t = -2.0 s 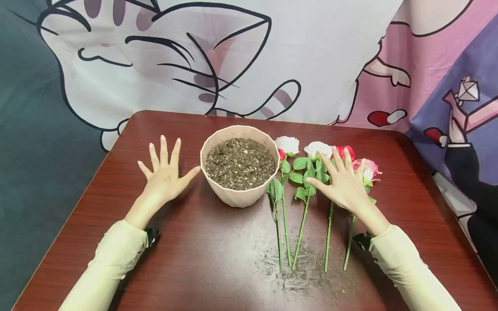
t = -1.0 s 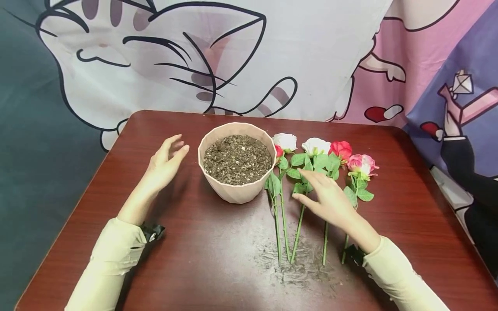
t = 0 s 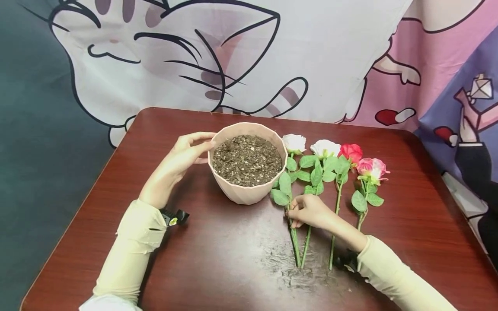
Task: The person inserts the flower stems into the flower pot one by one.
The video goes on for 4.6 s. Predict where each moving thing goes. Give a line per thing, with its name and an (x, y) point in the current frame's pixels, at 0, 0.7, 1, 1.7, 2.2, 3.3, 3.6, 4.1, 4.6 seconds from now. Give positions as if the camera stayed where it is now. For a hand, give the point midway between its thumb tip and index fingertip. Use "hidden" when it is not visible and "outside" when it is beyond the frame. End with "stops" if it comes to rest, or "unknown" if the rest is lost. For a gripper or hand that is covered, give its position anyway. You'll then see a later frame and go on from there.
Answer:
red rose with stem: (286, 190) (346, 124) (370, 77) (295, 62) (242, 69) (232, 81) (225, 80) stops
right hand: (289, 216) (325, 166) (334, 114) (268, 99) (238, 111) (235, 123) (238, 117) (292, 137) (307, 184)

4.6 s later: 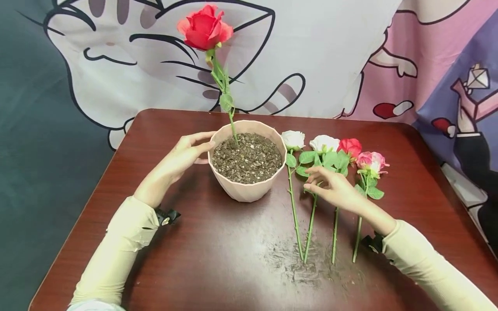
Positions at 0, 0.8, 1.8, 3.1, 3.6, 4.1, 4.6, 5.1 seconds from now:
white rose with stem: (292, 190) (293, 191) (307, 166) (294, 49) (266, 61) (259, 63) (271, 66) (273, 67)
right hand: (305, 180) (296, 211) (308, 192) (271, 100) (258, 114) (255, 118) (255, 116) (268, 111)

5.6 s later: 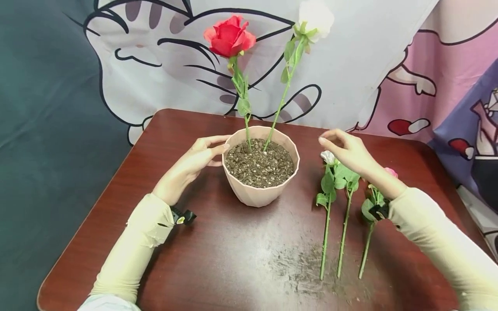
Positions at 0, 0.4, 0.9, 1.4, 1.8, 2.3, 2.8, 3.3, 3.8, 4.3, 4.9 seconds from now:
white rose with stem: (328, 207) (328, 207) (328, 207) (328, 207) (328, 205) (331, 201) (354, 176) (410, 114) (373, 72) (300, 79) (279, 79)
right hand: (320, 139) (345, 174) (337, 214) (329, 224) (329, 223) (329, 218) (344, 196) (372, 145) (324, 104) (279, 114) (266, 123)

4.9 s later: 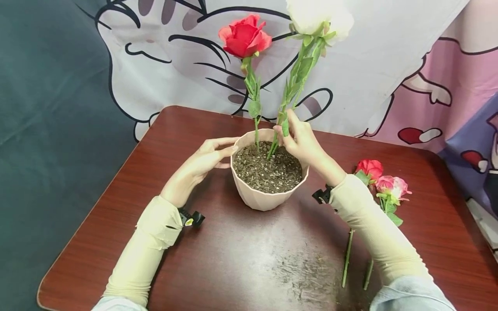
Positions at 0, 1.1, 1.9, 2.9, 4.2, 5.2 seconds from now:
red rose with stem: (351, 233) (351, 233) (351, 233) (351, 233) (374, 203) (447, 109)
right hand: (277, 126) (282, 119) (329, 133) (355, 243) (358, 238) (330, 148)

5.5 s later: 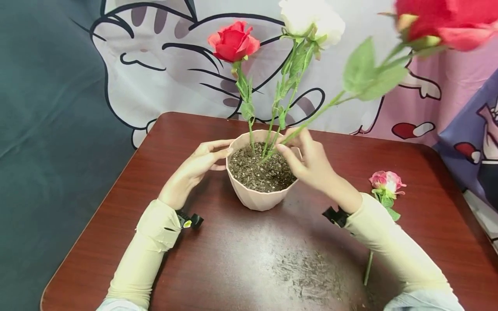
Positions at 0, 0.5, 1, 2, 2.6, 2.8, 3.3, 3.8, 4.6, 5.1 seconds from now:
red rose with stem: (354, 86) (270, 87) (230, 92) (227, 92) (210, 92) stops
pink rose with stem: (385, 205) (385, 205) (385, 205) (385, 205) (385, 205) (385, 205) (385, 205) (385, 205) (380, 216) (383, 215)
right hand: (282, 142) (256, 148) (247, 152) (247, 154) (269, 143) (302, 144) (371, 166) (382, 220) (373, 239) (375, 236)

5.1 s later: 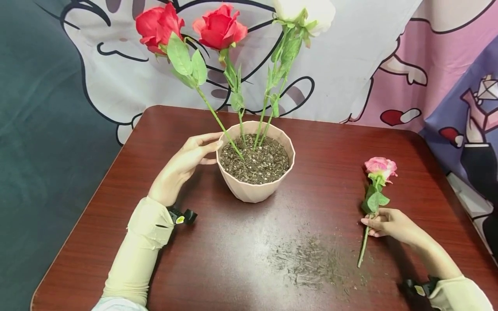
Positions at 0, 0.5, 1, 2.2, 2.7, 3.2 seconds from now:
pink rose with stem: (373, 203) (382, 175) (406, 122) (280, 101) (267, 107) (273, 107)
right hand: (365, 222) (368, 198) (367, 149) (274, 133) (264, 139) (261, 143)

